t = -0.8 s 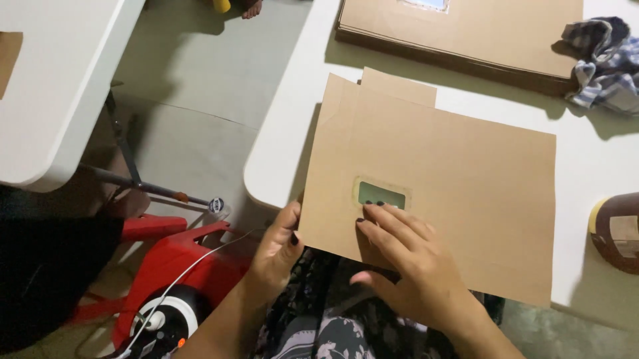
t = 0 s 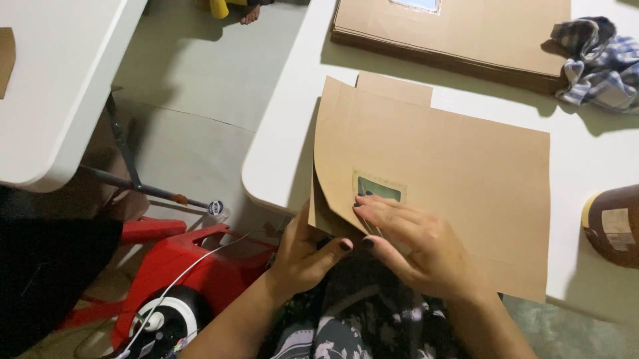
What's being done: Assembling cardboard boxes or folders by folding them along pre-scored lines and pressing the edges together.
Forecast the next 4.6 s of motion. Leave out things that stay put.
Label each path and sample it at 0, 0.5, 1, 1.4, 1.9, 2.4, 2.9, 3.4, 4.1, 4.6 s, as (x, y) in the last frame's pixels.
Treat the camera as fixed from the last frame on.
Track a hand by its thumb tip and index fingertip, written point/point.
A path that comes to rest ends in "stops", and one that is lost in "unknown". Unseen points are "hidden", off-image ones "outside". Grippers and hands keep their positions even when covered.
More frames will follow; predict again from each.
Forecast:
brown cardboard folder sheets with window: (429, 187) (430, 189) (433, 185) (435, 173) (422, 164) (417, 165) (424, 166) (428, 167) (424, 170) (421, 170)
left hand: (349, 244)/(341, 197) (312, 212)/(307, 179) (287, 207)/(283, 165) (287, 194)/(287, 155) (295, 187)/(305, 176) (319, 198)/(313, 180) (285, 189)/(288, 184) (305, 159)/(319, 129) (309, 163)/(314, 131) (308, 162)/(314, 129)
right hand: (372, 241)/(358, 211) (358, 243)/(343, 228) (407, 252)/(389, 227) (399, 233)/(402, 212) (367, 238)/(370, 222) (386, 228)/(377, 219) (386, 230)/(376, 227) (389, 226)/(373, 196) (381, 238)/(366, 214) (374, 252)/(370, 213)

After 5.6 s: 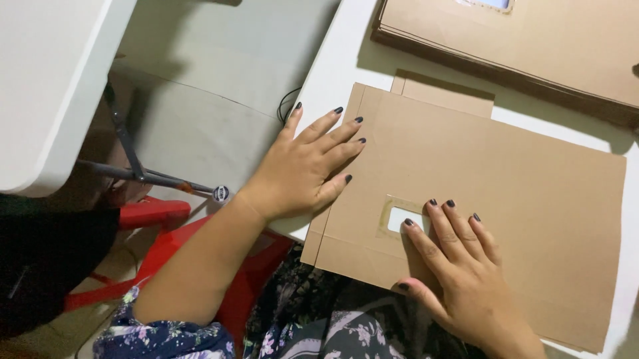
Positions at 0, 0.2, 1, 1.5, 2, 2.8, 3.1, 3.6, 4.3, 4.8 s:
left hand: (348, 180)/(361, 145) (349, 179)/(363, 145) (350, 166)/(363, 122) (355, 169)/(361, 120) (358, 172)/(359, 119) (326, 169)/(348, 133) (339, 177)/(349, 133) (348, 180)/(350, 133) (346, 177)/(350, 133) (348, 156)/(363, 122)
right hand: (403, 281)/(409, 226) (405, 282)/(415, 221) (346, 276)/(340, 227) (345, 275)/(338, 229) (342, 275)/(337, 228) (358, 259)/(351, 211) (353, 253)/(343, 207) stops

